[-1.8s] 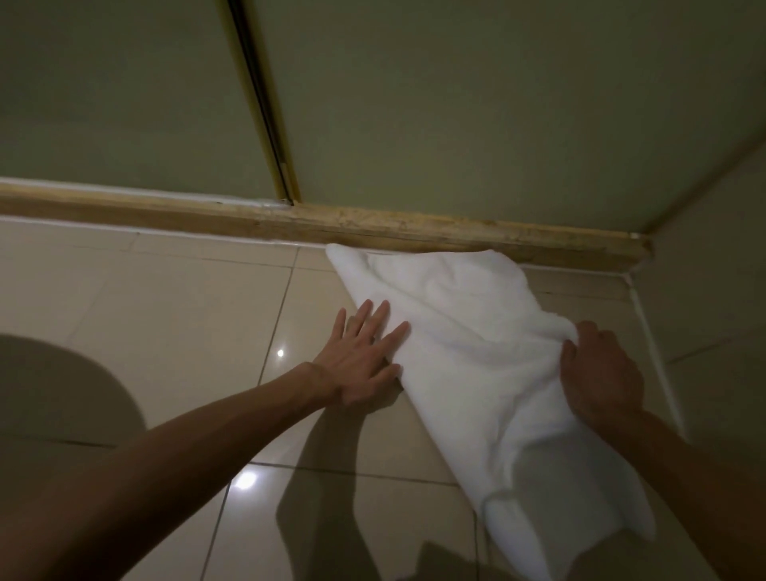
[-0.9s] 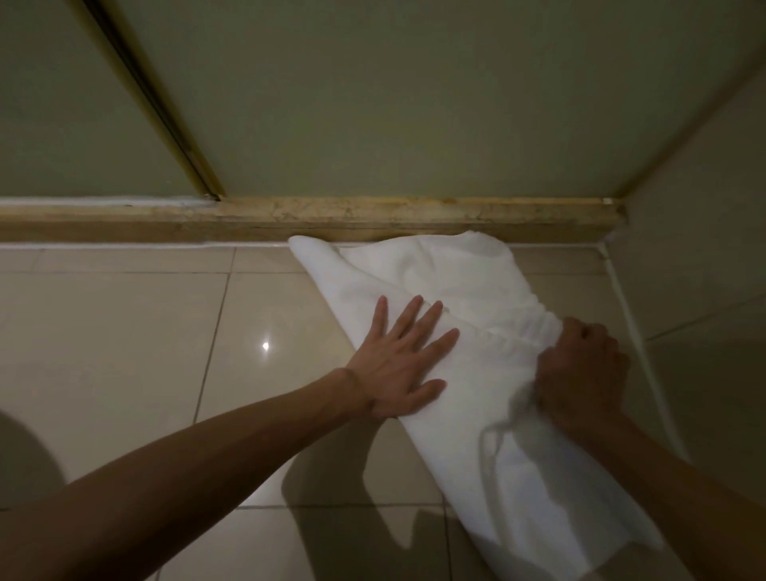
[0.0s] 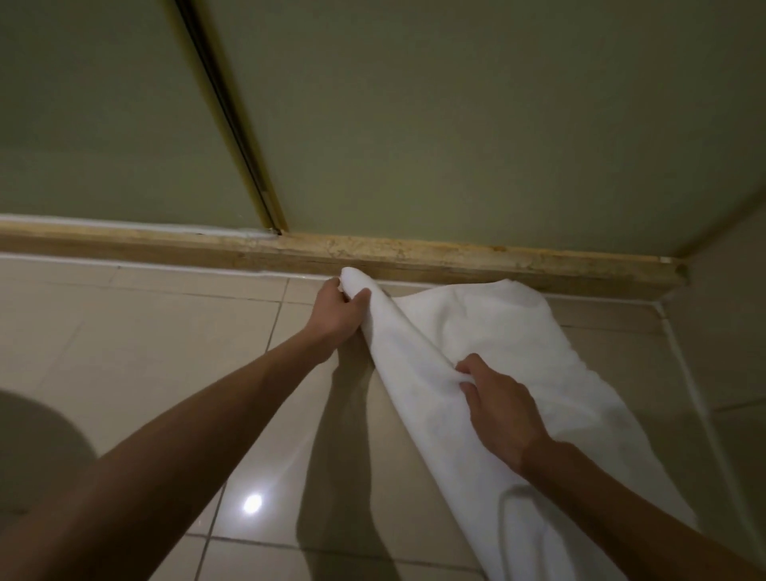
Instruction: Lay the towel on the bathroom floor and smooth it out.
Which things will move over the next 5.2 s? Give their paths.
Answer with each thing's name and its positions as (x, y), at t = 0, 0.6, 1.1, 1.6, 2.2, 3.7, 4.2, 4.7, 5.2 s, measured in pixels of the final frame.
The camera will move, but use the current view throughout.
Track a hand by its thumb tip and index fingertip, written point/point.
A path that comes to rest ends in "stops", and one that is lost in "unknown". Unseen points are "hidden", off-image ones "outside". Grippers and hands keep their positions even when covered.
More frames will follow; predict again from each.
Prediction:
white towel: (527, 431) (476, 439) (448, 444) (439, 447) (430, 454) (423, 437) (444, 437) (443, 443) (474, 493)
left hand: (364, 287)/(343, 279) (305, 282)/(301, 277) (254, 308)/(255, 323) (306, 322)/(292, 322) (305, 337)/(294, 342) (241, 356)/(246, 354) (261, 341)/(258, 339) (284, 346)/(264, 354) (313, 404)/(306, 399)
right hand: (463, 376)/(458, 372) (422, 380)/(416, 381) (389, 393)/(393, 389) (379, 422)/(378, 403) (332, 359)/(344, 366) (352, 339)/(368, 334) (384, 316)/(390, 318) (388, 326)/(381, 316) (409, 351)/(414, 308)

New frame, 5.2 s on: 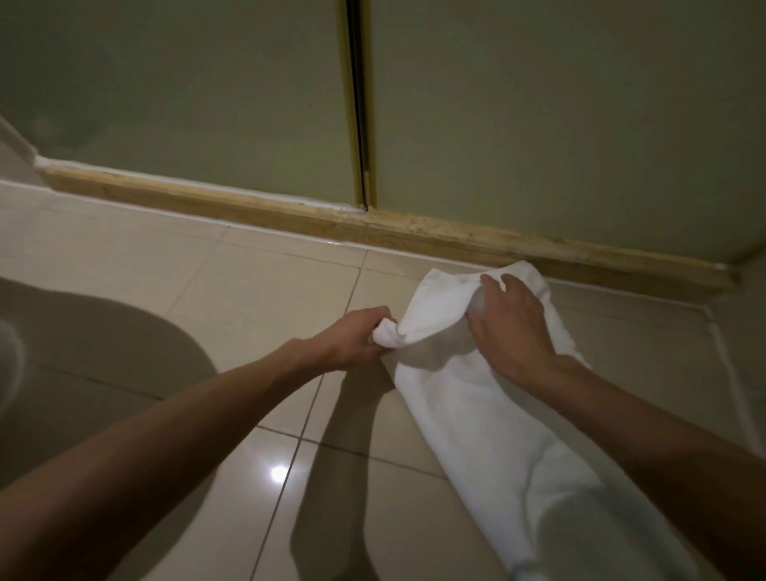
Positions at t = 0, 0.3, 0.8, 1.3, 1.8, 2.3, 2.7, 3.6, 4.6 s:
white towel: (527, 425) (518, 421) (515, 418) (516, 413) (502, 409) (492, 409) (484, 397) (465, 399) (453, 393)
left hand: (395, 343)/(388, 339) (384, 304)/(389, 301) (391, 364)/(396, 339) (393, 339)/(392, 334) (403, 331)/(399, 323) (398, 332)/(394, 327) (383, 279)/(369, 293) (343, 305)/(338, 286) (325, 337)/(316, 320)
right hand: (479, 308)/(486, 275) (422, 386)/(445, 350) (412, 394)/(429, 405) (413, 409)/(420, 408) (422, 370)/(437, 376) (431, 344)/(441, 353) (430, 333)/(444, 346) (424, 342)/(424, 360) (439, 405)/(446, 375)

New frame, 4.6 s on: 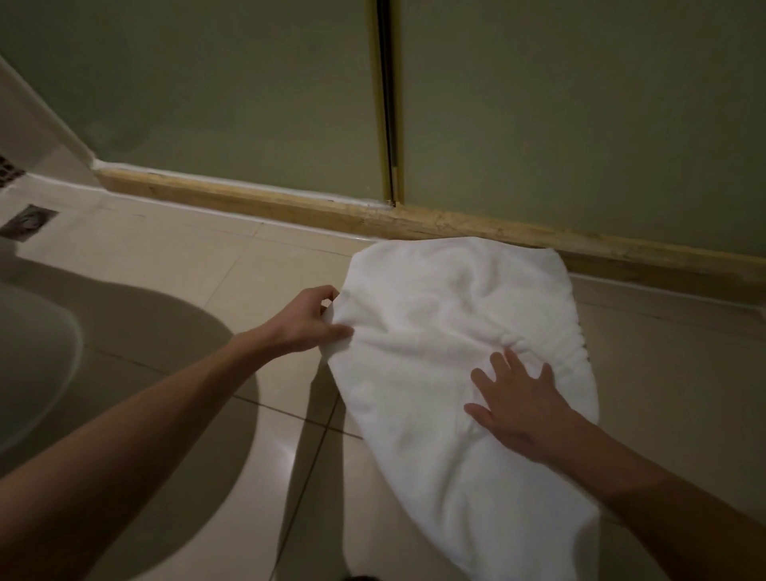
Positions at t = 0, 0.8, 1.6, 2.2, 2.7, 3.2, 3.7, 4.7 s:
white towel: (479, 389) (477, 397) (478, 401) (471, 404) (451, 403) (447, 397) (446, 380) (430, 361)
left hand: (351, 329)/(344, 312) (351, 363)/(352, 326) (331, 377)/(342, 311) (320, 379)/(332, 347) (327, 363)/(320, 330) (376, 366)/(373, 322) (404, 341)/(393, 291) (484, 271)/(475, 287)
right hand: (465, 401)/(472, 372) (443, 414)/(439, 369) (436, 434)/(431, 387) (436, 426)/(435, 380) (426, 417)/(424, 373) (423, 406)/(423, 362) (469, 325)/(473, 304) (459, 310)/(464, 311)

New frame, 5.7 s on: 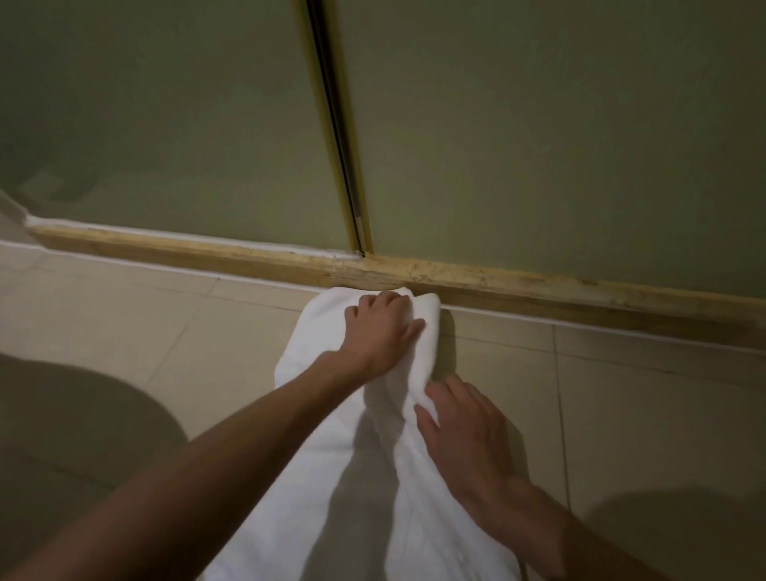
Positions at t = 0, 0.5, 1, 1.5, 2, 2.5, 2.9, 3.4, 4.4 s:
white towel: (365, 461) (367, 457) (365, 454) (390, 447) (432, 450) (429, 453) (448, 444) (468, 463) (468, 460)
left hand: (420, 317)/(406, 300) (414, 318)/(429, 310) (406, 315)/(420, 317) (418, 312)/(414, 334) (420, 330)/(418, 319) (410, 369)/(397, 331) (410, 368)/(405, 333) (491, 437)/(472, 368) (499, 449)/(476, 382)
right hand: (419, 420)/(428, 414) (455, 333)/(433, 285) (447, 333)/(450, 327) (523, 325)/(510, 303) (624, 347)/(613, 329) (575, 349)/(583, 344) (692, 341)/(709, 341) (653, 420)/(664, 378) (725, 409)/(708, 383)

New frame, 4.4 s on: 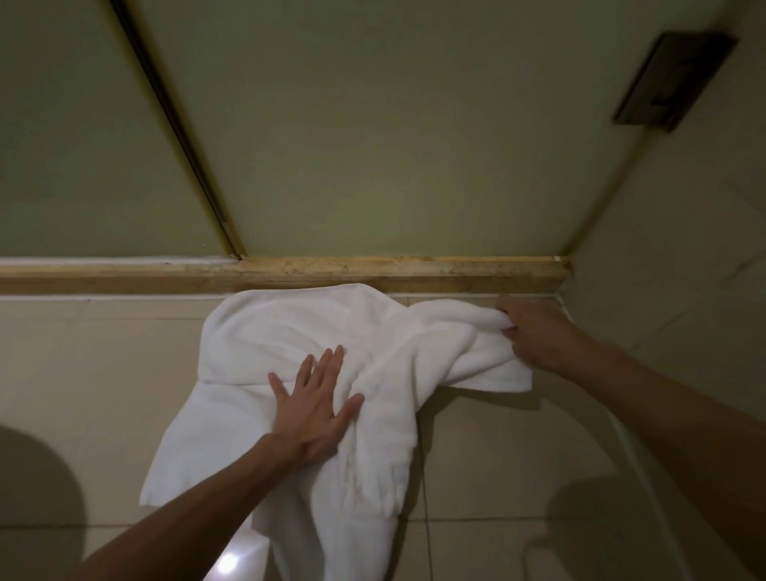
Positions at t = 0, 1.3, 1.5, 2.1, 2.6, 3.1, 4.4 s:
white towel: (335, 407) (348, 408) (349, 406) (375, 408) (377, 410) (352, 417) (315, 422)
left hand: (357, 391)/(338, 345) (355, 393)/(335, 349) (355, 391)/(337, 348) (359, 400)/(338, 352) (401, 441)/(380, 380) (351, 438)/(331, 384) (415, 474)/(410, 409)
right hand: (501, 329)/(493, 314) (470, 383)/(474, 399) (482, 386)/(485, 397) (541, 371)/(558, 369) (513, 386)/(514, 406) (505, 384)/(506, 403) (530, 405)/(556, 396)

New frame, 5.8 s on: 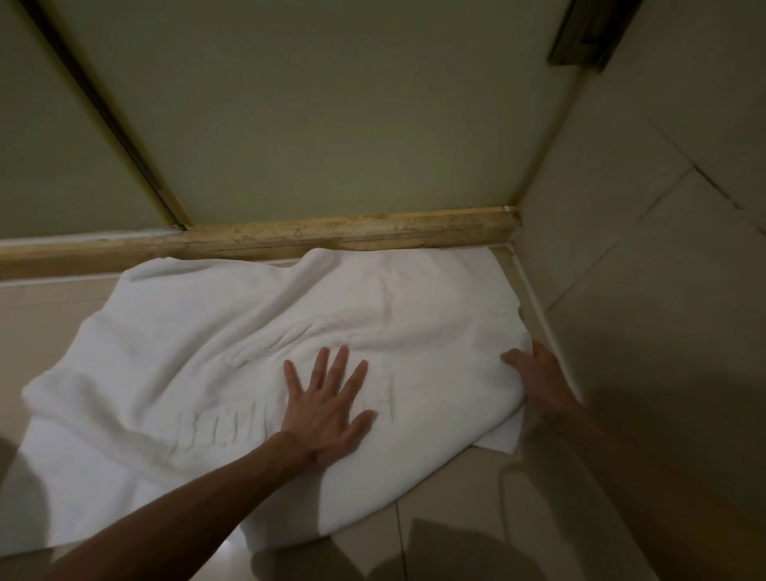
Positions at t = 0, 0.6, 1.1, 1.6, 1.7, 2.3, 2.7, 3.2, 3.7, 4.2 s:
white towel: (281, 383) (294, 388) (289, 383) (298, 387) (298, 388) (297, 386) (305, 387) (317, 388) (297, 364) (288, 362)
left hand: (372, 408)/(361, 359) (373, 415)/(365, 363) (382, 429)/(375, 374) (386, 419)/(378, 365) (384, 423)/(377, 368) (386, 430)/(380, 375) (362, 390)/(348, 337) (297, 361)/(278, 314) (203, 318)/(191, 288) (200, 310)/(187, 279)
right hand: (500, 355)/(506, 344) (516, 410)/(547, 410) (541, 401)/(548, 402) (528, 405)/(552, 389) (523, 398)/(551, 377) (483, 405)/(494, 367) (428, 385)/(442, 341) (398, 352)/(412, 323) (266, 332)/(262, 294) (213, 315)/(234, 284)

